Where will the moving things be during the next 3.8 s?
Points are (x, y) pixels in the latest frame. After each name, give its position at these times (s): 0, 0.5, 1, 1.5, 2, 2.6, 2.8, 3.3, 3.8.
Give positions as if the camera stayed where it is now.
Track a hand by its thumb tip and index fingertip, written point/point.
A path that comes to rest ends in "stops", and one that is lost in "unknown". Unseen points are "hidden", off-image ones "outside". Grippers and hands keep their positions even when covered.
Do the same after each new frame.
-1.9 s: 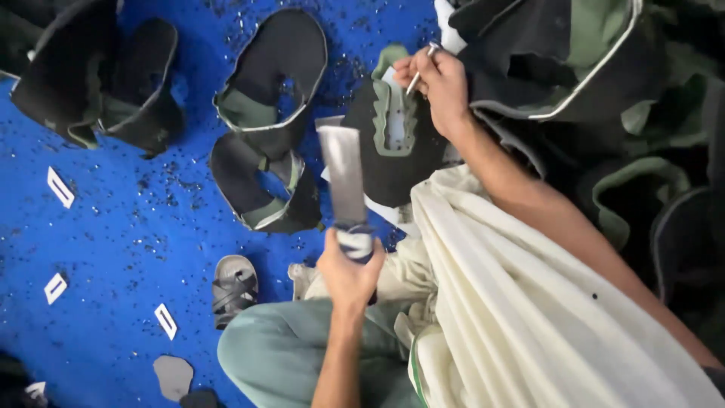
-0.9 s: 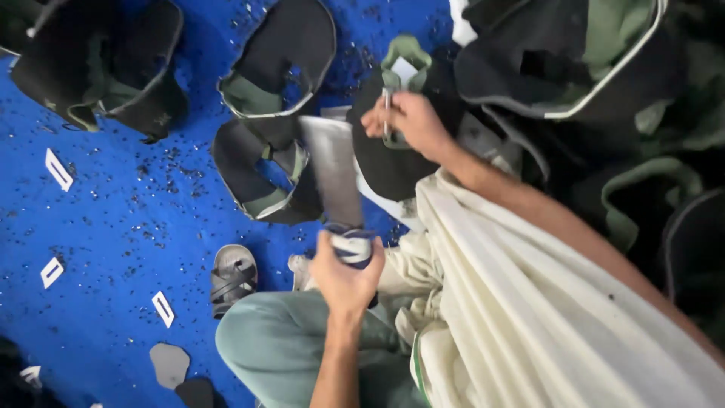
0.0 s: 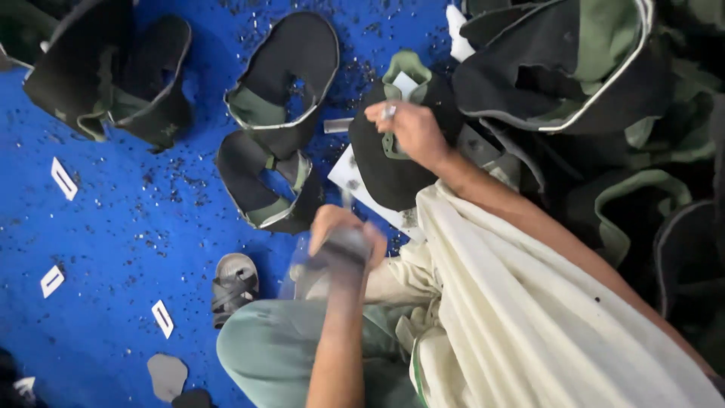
flat metal bar with wrapped handle: (338, 261) (324, 304) (289, 341) (360, 289) (368, 311) stops
small metal hole punch: (389, 113) (389, 84) (396, 68) (445, 55) (479, 50) hidden hidden hidden (437, 148)
black and green shoe upper: (399, 136) (399, 136) (399, 136) (399, 136) (404, 112) hidden hidden hidden hidden
black and green shoe upper: (283, 82) (283, 82) (283, 82) (283, 82) (283, 82) (349, 72) (379, 105) (395, 77) (395, 140)
left hand: (374, 229)/(350, 227) (362, 242)/(332, 237) (366, 287)/(313, 280) (370, 311)/(334, 311) (372, 98)/(348, 89) (380, 174)/(390, 152) (369, 173)/(312, 151) (355, 119)/(372, 89) (371, 204)/(405, 170)
right hand: (384, 111)/(380, 112) (387, 89)/(383, 92) (386, 66)/(385, 72) (452, 39)/(438, 45) (460, 67)/(452, 54) (411, 81)/(390, 83) (424, 116)/(394, 108) (440, 87)/(414, 56) (451, 148)/(419, 129)

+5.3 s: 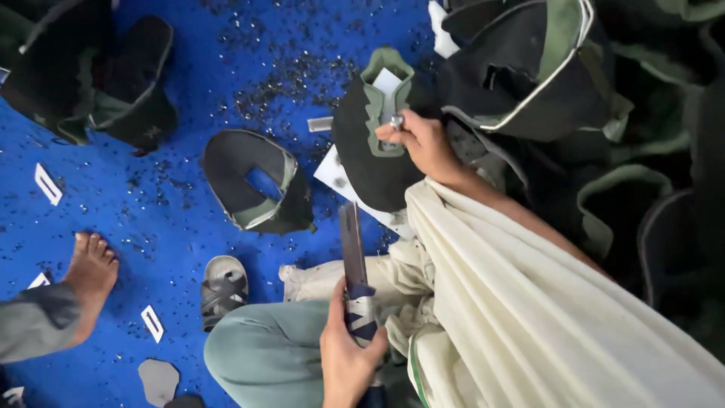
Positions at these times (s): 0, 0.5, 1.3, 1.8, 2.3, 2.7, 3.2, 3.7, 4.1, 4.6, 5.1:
flat metal bar with wrapped handle: (359, 295) (377, 216) (376, 218) (290, 355) (328, 228) (368, 201) (249, 338) (336, 232) (267, 296) (331, 231) (359, 212)
small metal hole punch: (395, 125) (396, 132) (397, 144) (401, 105) (399, 89) (406, 90) (392, 75) (410, 86) (373, 127) (378, 117) (379, 109)
left hand: (382, 328)/(344, 280) (391, 252)/(367, 237) (388, 245)/(369, 238) (376, 283)/(325, 271) (372, 254)/(340, 244) (387, 232)/(366, 216) (355, 281)/(310, 270) (366, 253)/(343, 246) (350, 304)/(313, 301) (362, 255)/(339, 249) (376, 240)/(354, 230)
right hand: (394, 129)/(389, 127) (407, 147)/(390, 138) (393, 146)/(379, 133) (394, 109)/(393, 115) (394, 84)/(392, 92) (399, 95)/(394, 104) (397, 75)/(386, 85) (411, 76)/(405, 91) (369, 130)/(368, 137) (373, 112)/(370, 122) (379, 138)/(371, 130)

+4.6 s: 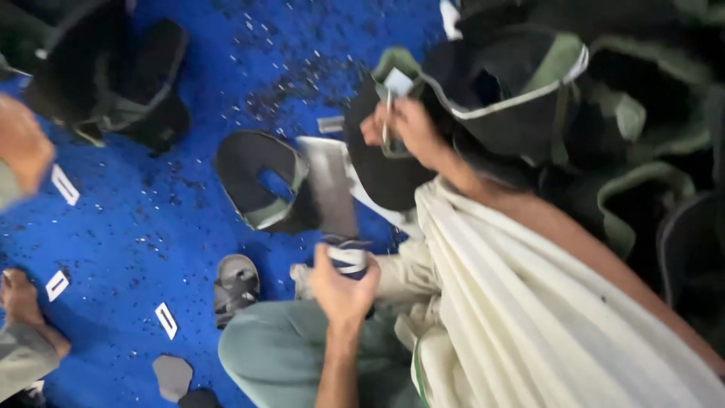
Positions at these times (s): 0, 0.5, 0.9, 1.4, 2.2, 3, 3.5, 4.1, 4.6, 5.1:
flat metal bar with wrapped handle: (340, 227) (367, 210) (299, 356) (272, 352) (298, 325) (382, 282) stops
small metal hole punch: (387, 116) (389, 108) (390, 102) (391, 83) (389, 89) (433, 78) (430, 85) (427, 94) hidden hidden
black and green shoe upper: (394, 136) (394, 136) (394, 136) (394, 136) (394, 136) (381, 90) hidden hidden hidden hidden
black and green shoe upper: (507, 91) (507, 91) (507, 91) (507, 91) (507, 91) (507, 91) (552, 14) (378, 110) (408, 77) (411, 60)
left hand: (369, 252)/(346, 246) (383, 238)/(362, 228) (361, 290)/(322, 285) (362, 278)/(312, 275) (374, 212)/(335, 196) (335, 61)/(322, 43) (500, 99)/(487, 20) (345, 143)/(291, 118) (362, 134)/(366, 121) (381, 104)/(384, 69)
right hand: (383, 111)/(379, 120) (388, 137)/(380, 129) (383, 108)/(382, 114) (387, 84)/(382, 89) (382, 93)/(375, 93) (434, 61)/(423, 80) (420, 85)/(410, 99) (413, 118)/(407, 112) (455, 96)/(439, 94) (461, 71)/(442, 20)

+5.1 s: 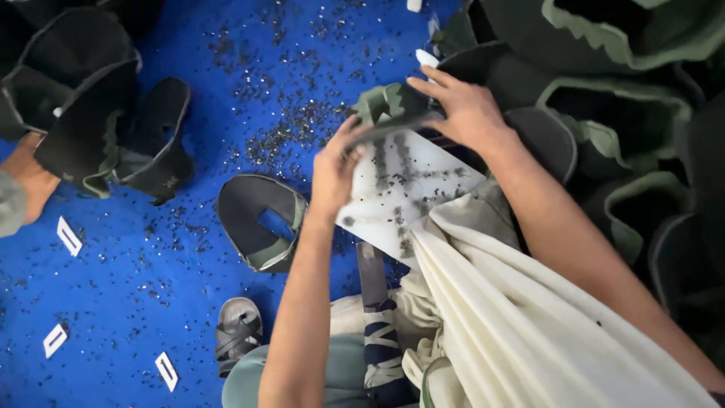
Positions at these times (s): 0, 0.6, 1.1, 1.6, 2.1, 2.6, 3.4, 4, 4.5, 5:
small metal hole punch: hidden (423, 181) (438, 196) (455, 213) (375, 241) (355, 243) (365, 251) (369, 258) (351, 249) (446, 152)
black and green shoe upper: (391, 117) (383, 173) (384, 178) (393, 164) stops
black and green shoe upper: (595, 125) (595, 125) (595, 125) (595, 125) (595, 125) (595, 125) (624, 79) hidden hidden hidden
left hand: (368, 154)/(367, 124) (379, 249)/(399, 208) (398, 253)/(385, 226) (399, 276)/(390, 254) (387, 255)/(377, 229) (355, 238)/(361, 241) (364, 247)/(368, 249) (377, 258)/(375, 259) (367, 252)/(363, 252) (389, 197)/(385, 176)
right hand: (442, 117)/(418, 75) (446, 184)/(408, 165) (416, 197)/(404, 179) (444, 217)/(438, 210) (376, 249)/(353, 241) (507, 203)/(509, 179) outside (528, 257)/(528, 228) (359, 269)/(362, 252) (433, 157)/(419, 168)

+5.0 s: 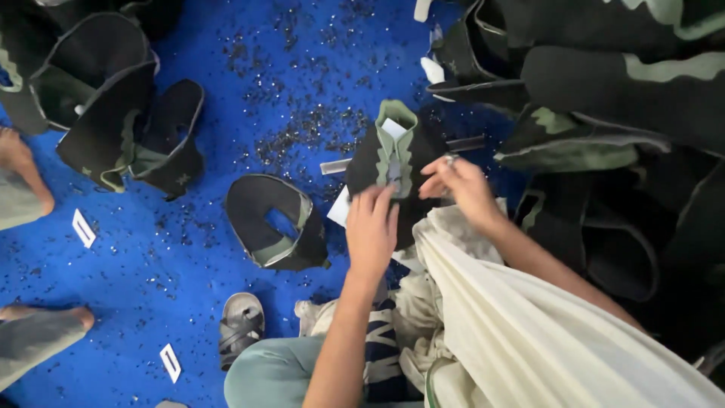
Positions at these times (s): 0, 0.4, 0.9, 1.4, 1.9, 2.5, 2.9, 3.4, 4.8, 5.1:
flat metal bar with wrapped handle: (381, 334) (381, 334) (381, 334) (375, 317) (359, 333) (373, 269) (292, 295) (348, 257) (280, 392) (370, 242)
small metal hole punch: (450, 163) (459, 175) (460, 171) (406, 161) (396, 173) (392, 199) (397, 159) (412, 138) (398, 127) (415, 125)
black and green shoe upper: (394, 172) (391, 179) (395, 174) (393, 190) stops
left hand: (395, 207)/(391, 186) (402, 222)/(403, 218) (401, 207)/(405, 204) (412, 351)/(374, 305) (380, 348)/(352, 314) (396, 297)/(371, 283) (369, 322)/(334, 314) (380, 288)/(358, 278) (368, 324)/(318, 317) (392, 267)/(371, 252)
right hand: (438, 168)/(423, 178) (457, 162)/(444, 166) (456, 161)/(445, 165) (402, 169)/(392, 168) (392, 184)/(389, 183) (391, 204)/(379, 193) (390, 164)/(387, 169) (402, 147)/(406, 151) (392, 138)/(391, 138) (404, 128)/(398, 132)

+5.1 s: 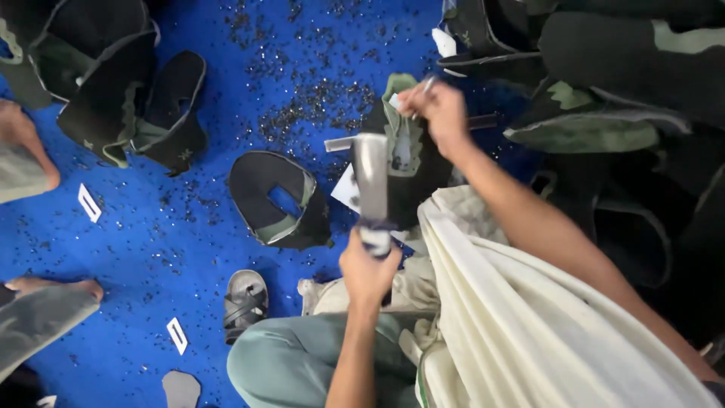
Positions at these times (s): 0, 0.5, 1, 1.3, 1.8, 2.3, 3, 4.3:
flat metal bar with wrapped handle: (373, 215) (272, 331) (314, 399) (370, 227) (312, 349) (297, 361) (341, 221) (373, 307)
small metal hole punch: (424, 93) (378, 166) (381, 140) (382, 140) (385, 139) (384, 123) (381, 131) (447, 136)
black and green shoe upper: (404, 150) (404, 150) (404, 150) (404, 150) (404, 150) (404, 150) (404, 150) (393, 134)
left hand: (393, 240)/(372, 224) (362, 316)/(329, 313) (336, 403)/(279, 394) (386, 261)/(359, 246) (359, 287)/(326, 286) (356, 283)/(318, 282) (376, 231)/(355, 229) (366, 121)/(348, 100)
right hand: (412, 96)/(405, 100) (372, 156)/(376, 165) (373, 150)/(368, 151) (384, 173)/(371, 163) (378, 143)/(377, 149) (375, 128)/(374, 131) (380, 130)/(371, 125) (455, 119)/(436, 128)

